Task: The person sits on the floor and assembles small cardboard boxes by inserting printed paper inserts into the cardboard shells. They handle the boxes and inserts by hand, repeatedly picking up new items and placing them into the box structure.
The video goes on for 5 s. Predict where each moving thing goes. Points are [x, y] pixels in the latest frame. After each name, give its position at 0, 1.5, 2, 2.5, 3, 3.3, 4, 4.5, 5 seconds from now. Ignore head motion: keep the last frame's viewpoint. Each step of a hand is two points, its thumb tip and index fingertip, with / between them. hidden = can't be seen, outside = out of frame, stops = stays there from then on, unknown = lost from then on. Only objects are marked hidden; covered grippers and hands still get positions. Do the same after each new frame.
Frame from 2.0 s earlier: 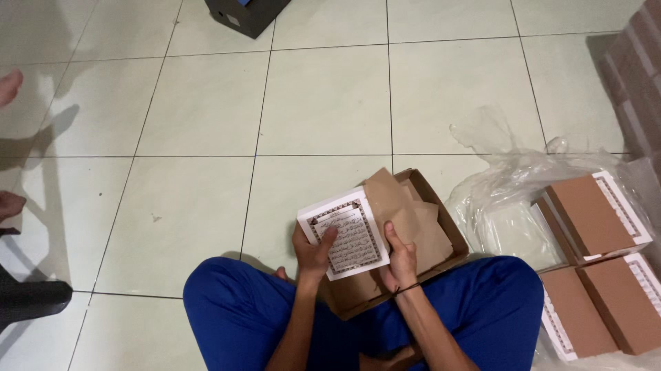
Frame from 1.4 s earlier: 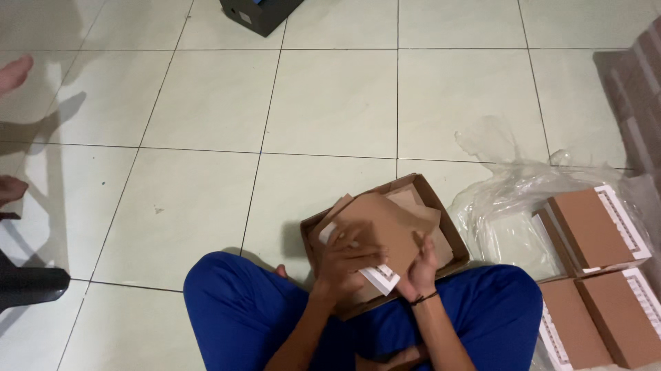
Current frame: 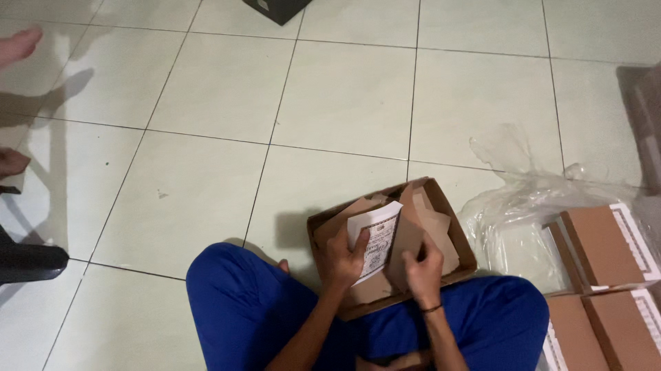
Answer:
white printed booklet: [372, 241] [371, 247] [365, 247] [359, 242] [356, 241] [350, 238] [347, 236] [342, 232] [342, 232]
brown paper cover: [407, 237] [411, 253] [412, 251] [409, 243] [405, 235] [399, 230] [409, 226] [401, 219] [412, 218]
left hand: [367, 237]/[361, 236] [377, 242]/[360, 235] [373, 239]/[357, 237] [365, 234]/[343, 222] [359, 234]/[345, 226] [353, 232]/[339, 221] [352, 231]/[335, 226] [347, 228]/[331, 228] [347, 229]/[329, 228]
right hand: [408, 258]/[407, 236] [421, 241]/[421, 244] [410, 234]/[413, 238] [414, 227]/[409, 251] [409, 234]/[405, 241] [392, 240]/[389, 256] [414, 238]/[406, 245] [390, 243]/[386, 255] [402, 244]/[400, 246]

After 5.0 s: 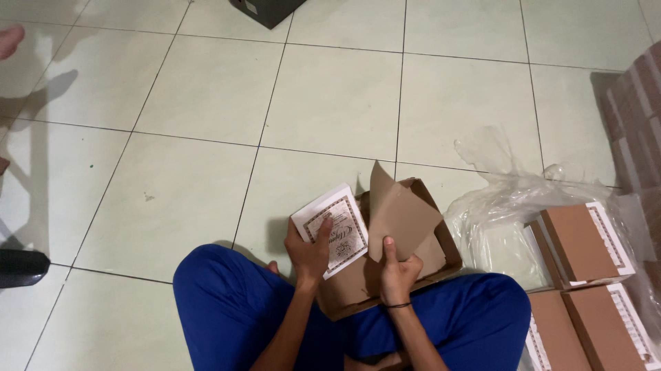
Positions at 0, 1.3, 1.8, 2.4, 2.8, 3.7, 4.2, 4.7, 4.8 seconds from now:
white printed booklet: [332, 231] [312, 219] [368, 225] [398, 268] [437, 287] outside hidden hidden hidden
brown paper cover: [400, 216] [427, 212] stops
white printed booklet: [611, 329] [611, 329] [611, 329] [611, 329] [611, 329] [611, 329] [611, 329] [630, 322] [624, 323]
brown paper cover: [604, 331] [604, 331] [604, 331] [604, 331] [604, 331] [604, 331] [604, 331] [630, 326] [621, 326]
left hand: [336, 227]/[319, 228] [293, 220]/[279, 213] [334, 236]/[319, 222] [377, 266]/[369, 267] [415, 281]/[408, 282] outside [536, 324]/[541, 315] [481, 297]/[486, 294] [491, 305]/[494, 296]
right hand: [390, 243]/[388, 244] [459, 235]/[514, 224] [396, 245]/[396, 236] [429, 243]/[425, 250] [435, 319]/[451, 300] unknown

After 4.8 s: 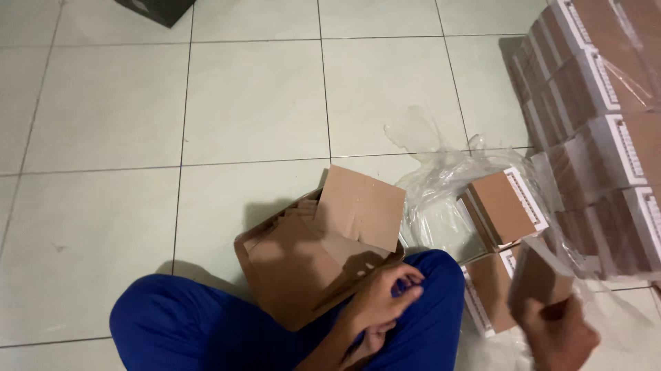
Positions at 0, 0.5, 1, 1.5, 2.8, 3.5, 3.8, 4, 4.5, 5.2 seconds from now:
white printed booklet: [541, 276] [301, 226] [302, 220] [295, 244] [287, 251] [282, 253] stops
brown paper cover: [539, 280] [291, 231] [289, 218] [309, 233] [331, 247] [332, 251] [335, 253] [334, 254] [328, 241] [331, 244]
left hand: [423, 296]/[426, 284] [298, 246]/[291, 249] [315, 240]/[268, 212] [292, 236]/[295, 240] [291, 240]/[276, 246] [281, 239]/[276, 244] [280, 242]/[275, 245] [278, 240]/[274, 243] [274, 237]/[271, 235] [272, 238]/[268, 241]
right hand: [532, 304]/[549, 312] [305, 277]/[307, 257] [316, 249]/[320, 255] [299, 256]/[320, 227] [329, 232]/[328, 238] [333, 228]/[333, 234] [332, 228]/[343, 234] [331, 229]/[337, 236] [318, 249]/[320, 243] [329, 241]/[327, 249]

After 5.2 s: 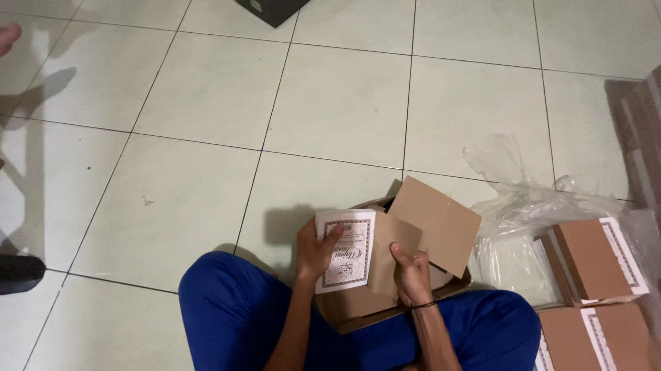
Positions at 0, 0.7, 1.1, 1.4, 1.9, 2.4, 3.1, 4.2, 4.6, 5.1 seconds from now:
white printed booklet: [345, 250] [349, 248] [343, 241] [346, 242] [344, 240] [342, 234] [352, 239] [351, 237] [343, 232] [341, 234]
brown paper cover: [396, 253] [402, 252] [396, 242] [401, 242] [402, 244] [398, 226] [406, 231] [405, 232] [398, 219] [400, 219]
left hand: [344, 231]/[337, 234] [357, 246]/[347, 240] [344, 235]/[335, 226] [342, 236]/[337, 224] [342, 233]/[335, 221] [339, 229]/[329, 221] [345, 234]/[336, 228] [343, 234]/[332, 223] [335, 230]/[327, 221] [335, 231]/[327, 222]
right hand: [394, 249]/[390, 256] [399, 239]/[402, 254] [384, 257]/[384, 255] [395, 252]/[391, 253] [397, 254]/[394, 241] [384, 253]/[395, 245] [402, 250]/[400, 269] [399, 247]/[403, 251] [392, 255]/[393, 272] [387, 258]/[402, 279]

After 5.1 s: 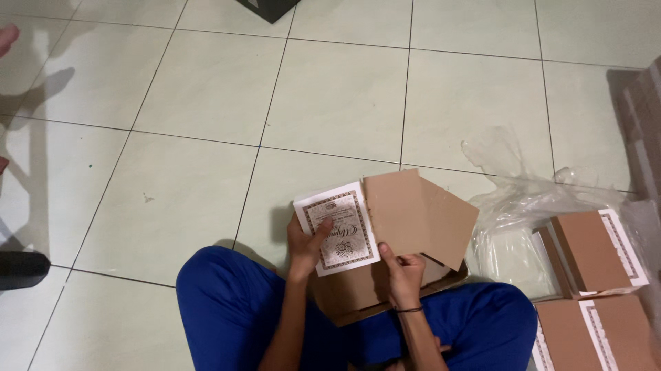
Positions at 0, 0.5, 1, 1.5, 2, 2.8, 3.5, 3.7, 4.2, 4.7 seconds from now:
white printed booklet: [337, 228] [335, 234] [362, 241] [374, 231] [342, 227] [348, 233] [359, 235] [357, 236] [350, 240] [359, 243]
brown paper cover: [396, 212] [381, 232] [365, 251] [389, 233] [376, 230] [391, 228] [400, 234] [400, 231] [398, 233] [402, 236]
left hand: [330, 225]/[323, 216] [328, 232]/[323, 221] [347, 256]/[348, 241] [327, 229]/[329, 216] [344, 233]/[340, 240] [343, 230]/[340, 230] [353, 239]/[346, 238] [347, 235]/[342, 234] [350, 240]/[339, 229] [359, 245]/[348, 236]
right hand: [383, 251]/[398, 272] [400, 255]/[408, 255] [411, 244]/[364, 283] [395, 266]/[387, 241] [362, 255]/[373, 238] [393, 248]/[414, 251] [385, 231]/[389, 233] [395, 230]/[391, 247] [395, 233]/[391, 243] [405, 234]/[405, 252]

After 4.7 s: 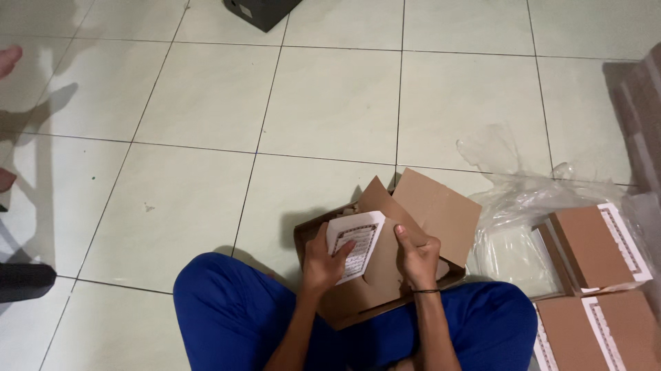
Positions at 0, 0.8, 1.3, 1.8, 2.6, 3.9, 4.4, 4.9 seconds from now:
white printed booklet: [354, 245] [345, 245] [346, 247] [338, 243] [337, 244] [329, 238] stops
left hand: [354, 247]/[344, 238] [344, 240]/[335, 231] [347, 243]/[337, 235] [338, 238]/[328, 230] [337, 237]/[328, 230] [328, 232]/[318, 225] [324, 231]/[314, 225] [322, 229]/[313, 222]
right hand: [400, 235]/[401, 253] [385, 237]/[387, 238] [397, 234]/[394, 236] [381, 248]/[384, 240] [389, 245]/[387, 247] [387, 250]/[390, 241] stops

